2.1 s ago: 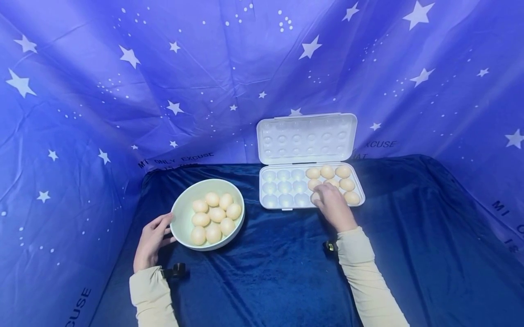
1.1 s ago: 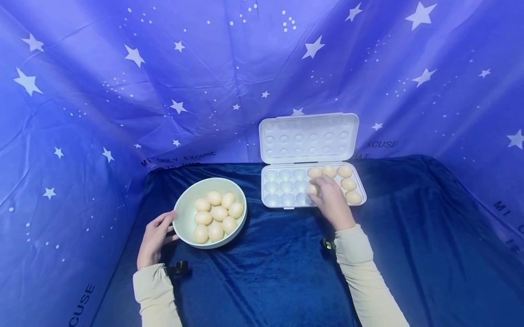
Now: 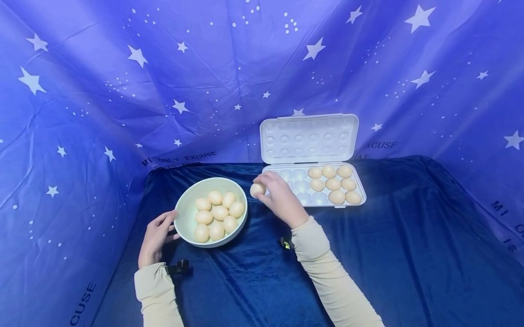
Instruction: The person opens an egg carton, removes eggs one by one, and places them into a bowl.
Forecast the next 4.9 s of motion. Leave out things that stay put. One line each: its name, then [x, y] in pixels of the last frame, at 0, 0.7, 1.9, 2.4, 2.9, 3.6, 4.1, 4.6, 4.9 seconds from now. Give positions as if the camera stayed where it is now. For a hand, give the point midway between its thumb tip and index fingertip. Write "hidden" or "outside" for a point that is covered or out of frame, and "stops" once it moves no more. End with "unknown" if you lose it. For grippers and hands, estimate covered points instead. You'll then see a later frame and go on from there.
beige egg: [258, 190] [235, 202] stops
right hand: [260, 189] [237, 205] [237, 211] [249, 199] [281, 190] [311, 183] [321, 187] [320, 184] [319, 183]

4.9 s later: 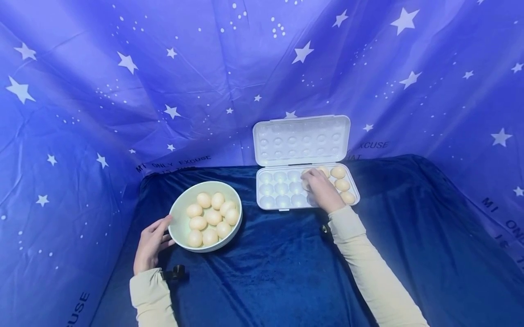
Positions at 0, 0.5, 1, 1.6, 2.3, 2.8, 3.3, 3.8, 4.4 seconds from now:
beige egg: [307, 184] [295, 185] [275, 185] [251, 190] [230, 192] [218, 205] [216, 212] [217, 216] [218, 216]
right hand: [313, 184] [301, 182] [280, 183] [257, 187] [234, 193] [222, 205] [219, 211] [221, 211] [239, 199]

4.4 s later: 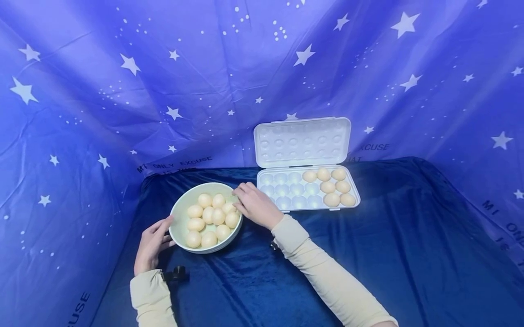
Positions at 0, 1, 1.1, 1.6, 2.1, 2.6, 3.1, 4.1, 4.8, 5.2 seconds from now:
beige egg: [309, 176] [309, 176] [309, 176] [308, 175] [307, 174] [307, 174] [308, 175] [283, 175] [249, 187] [236, 193]
right hand: [239, 200] [285, 187] [288, 186] [301, 180] [311, 178] [314, 181] [314, 177] [287, 177] [253, 188] [239, 195]

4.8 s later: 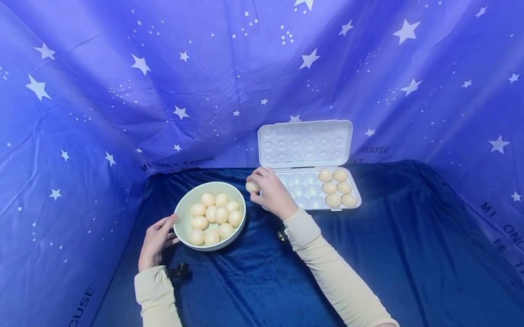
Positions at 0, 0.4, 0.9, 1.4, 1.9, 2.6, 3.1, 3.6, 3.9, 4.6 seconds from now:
beige egg: [253, 186] [241, 192] [224, 205] [214, 217] [209, 224] stops
right hand: [257, 187] [244, 194] [227, 207] [217, 220] [216, 226] [218, 224] [233, 210] [261, 203] [281, 199] [311, 197]

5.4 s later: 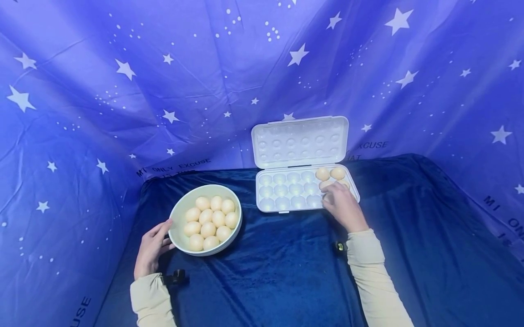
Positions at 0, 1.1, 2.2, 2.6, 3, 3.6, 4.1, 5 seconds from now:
beige egg: [329, 197] [329, 198] [320, 191] [297, 192] [273, 194] [247, 201] [229, 208] [216, 220]
right hand: [331, 196] [335, 197] [323, 191] [300, 193] [277, 195] [249, 201] [231, 208] [218, 220]

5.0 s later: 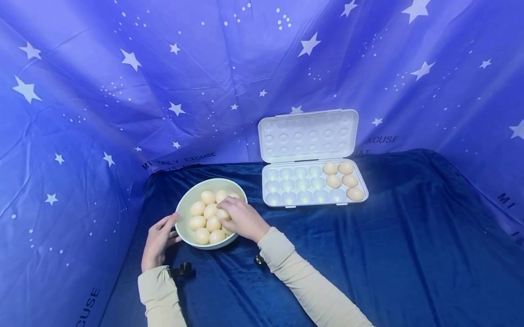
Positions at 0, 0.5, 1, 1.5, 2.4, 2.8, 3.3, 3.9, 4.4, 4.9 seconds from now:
right hand: [224, 214] [230, 214] [244, 205] [274, 193] [310, 184] [324, 179] [335, 178] stops

